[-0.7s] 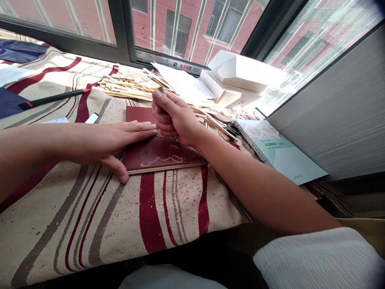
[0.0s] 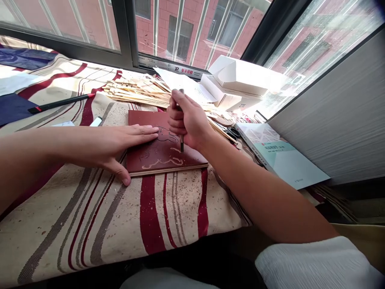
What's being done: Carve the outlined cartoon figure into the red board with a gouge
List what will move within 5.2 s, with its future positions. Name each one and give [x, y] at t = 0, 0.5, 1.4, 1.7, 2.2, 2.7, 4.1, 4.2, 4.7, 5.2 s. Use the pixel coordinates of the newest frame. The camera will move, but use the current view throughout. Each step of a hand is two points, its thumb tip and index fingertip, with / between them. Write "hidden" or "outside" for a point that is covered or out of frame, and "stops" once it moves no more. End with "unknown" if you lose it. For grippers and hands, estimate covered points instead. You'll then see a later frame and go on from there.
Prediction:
red carving board: [167, 141] [167, 141] [167, 141] [167, 141] [167, 142] [167, 142] [160, 149] [159, 150] [155, 154] [152, 153]
wooden-handled gouge: [182, 121] [173, 123] [172, 123] [176, 128] [188, 125] [202, 123] [197, 115] [202, 109] [175, 123] [173, 122]
left hand: [134, 183]/[159, 134] [135, 178]/[159, 148] [136, 182]/[164, 148] [135, 181]/[161, 149] [142, 137]/[142, 141] [146, 136]/[147, 121] [134, 130]/[135, 123] [134, 130]/[134, 123] [159, 141]/[162, 134] [175, 142]/[174, 143]
right hand: [169, 85]/[176, 107] [143, 89]/[163, 114] [155, 97]/[166, 116] [164, 93]/[173, 115] [172, 131]/[185, 133] [188, 126]/[197, 131] [182, 108]/[185, 114] [184, 96]/[188, 105] [158, 90]/[160, 113] [159, 86]/[173, 115]

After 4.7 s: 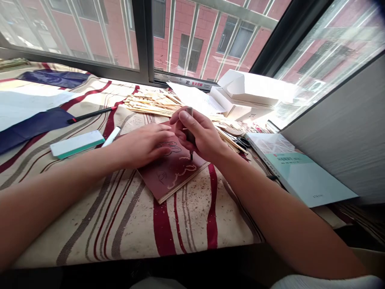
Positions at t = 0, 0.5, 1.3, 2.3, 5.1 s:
left hand: [173, 149]/[175, 142] [187, 150]/[186, 151] [183, 152]/[182, 154] [184, 150]/[185, 149] [181, 146]/[181, 151]
right hand: [178, 108]/[177, 125] [179, 105]/[188, 127] [168, 112]/[184, 131] [170, 107]/[183, 122] [164, 115]/[178, 133]

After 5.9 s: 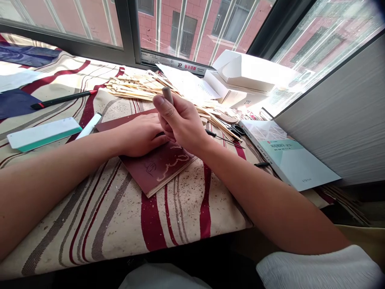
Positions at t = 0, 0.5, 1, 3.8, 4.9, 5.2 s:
wooden-handled gouge: [174, 118] [165, 124] [171, 119] [174, 117] [166, 121] [155, 131]
right hand: [150, 88]/[168, 117] [134, 111]/[157, 128] [146, 103]/[165, 122] [146, 103]/[173, 127] [135, 101]/[168, 122] [133, 122]/[164, 133]

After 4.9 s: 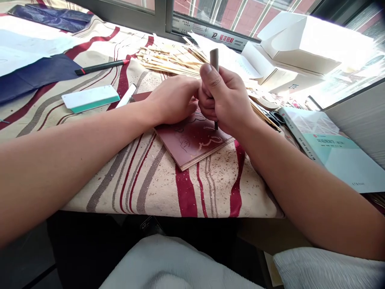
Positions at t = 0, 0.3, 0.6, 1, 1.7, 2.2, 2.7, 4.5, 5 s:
wooden-handled gouge: [215, 90] [204, 99] [224, 88] [231, 85] [210, 96] [207, 99] [212, 95] [213, 93] [211, 99]
left hand: [194, 102]/[195, 105] [201, 110]/[197, 110] [195, 104]/[195, 105] [195, 106]/[197, 106] unknown
right hand: [191, 58]/[213, 93] [192, 81]/[208, 105] [219, 39]/[222, 90] [227, 24]/[227, 76] [190, 71]/[203, 107] [186, 71]/[200, 95] [193, 58]/[206, 93] [193, 62]/[205, 87] [195, 71]/[204, 97]

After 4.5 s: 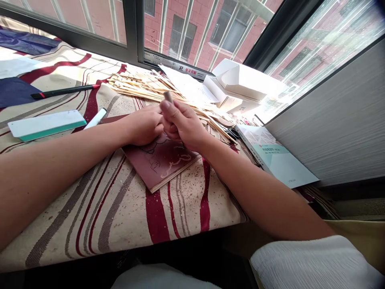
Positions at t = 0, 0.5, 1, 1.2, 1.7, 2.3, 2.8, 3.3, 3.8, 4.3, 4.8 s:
wooden-handled gouge: [176, 120] [173, 125] [180, 119] [186, 119] [192, 137] [205, 111] [186, 107] [177, 109] [181, 111] [160, 128] [168, 114]
right hand: [154, 97]/[169, 115] [155, 106]/[169, 123] [163, 92]/[175, 111] [171, 88]/[182, 108] [177, 153]/[195, 143] [186, 117]/[200, 120] [172, 85]/[173, 94] [160, 85]/[164, 98] [165, 79]/[179, 102] [135, 110]/[160, 128] [145, 91]/[161, 111]

